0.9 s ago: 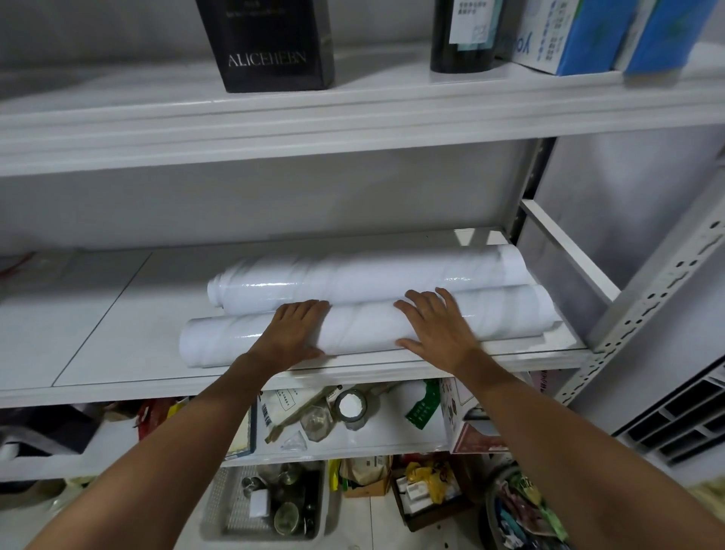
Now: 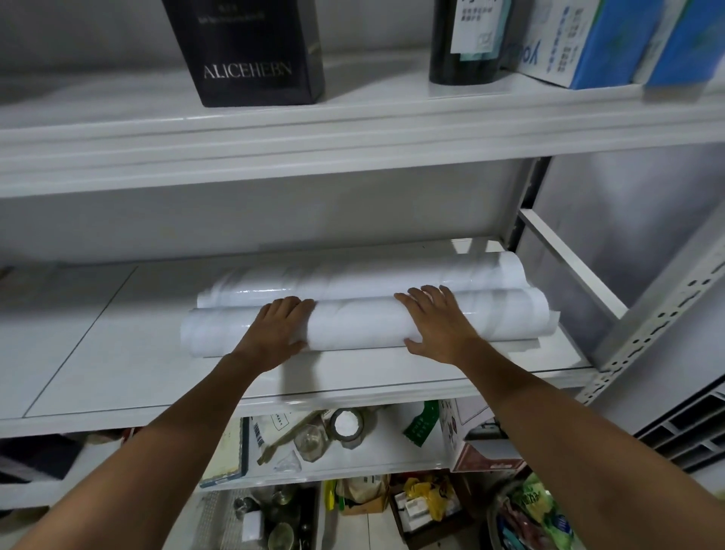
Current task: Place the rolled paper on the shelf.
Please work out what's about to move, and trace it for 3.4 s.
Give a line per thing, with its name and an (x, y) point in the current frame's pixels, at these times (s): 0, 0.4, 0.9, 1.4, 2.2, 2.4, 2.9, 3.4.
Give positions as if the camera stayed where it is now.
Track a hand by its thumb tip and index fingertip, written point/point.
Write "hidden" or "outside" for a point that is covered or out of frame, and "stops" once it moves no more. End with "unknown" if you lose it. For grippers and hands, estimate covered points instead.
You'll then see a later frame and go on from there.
white marble-patterned paper roll: (365, 322) (358, 314) (357, 301) (360, 307) (362, 320) (362, 323) (364, 326) (370, 330)
white marble-patterned paper roll with loose end: (362, 281) (359, 271) (357, 263) (360, 269) (362, 281) stops
left hand: (303, 347)/(311, 302) (299, 341)/(306, 307) (301, 335)/(305, 296) (307, 338)/(307, 296) (308, 347)/(309, 310) (311, 349)/(311, 313) (321, 335)/(311, 321) (324, 349)/(316, 321)
right hand: (408, 343)/(403, 297) (402, 335)/(404, 295) (397, 330)/(400, 283) (387, 319)/(397, 274) (391, 341)/(399, 297) (391, 347)/(399, 299) (398, 349)/(405, 304) (397, 347)/(402, 298)

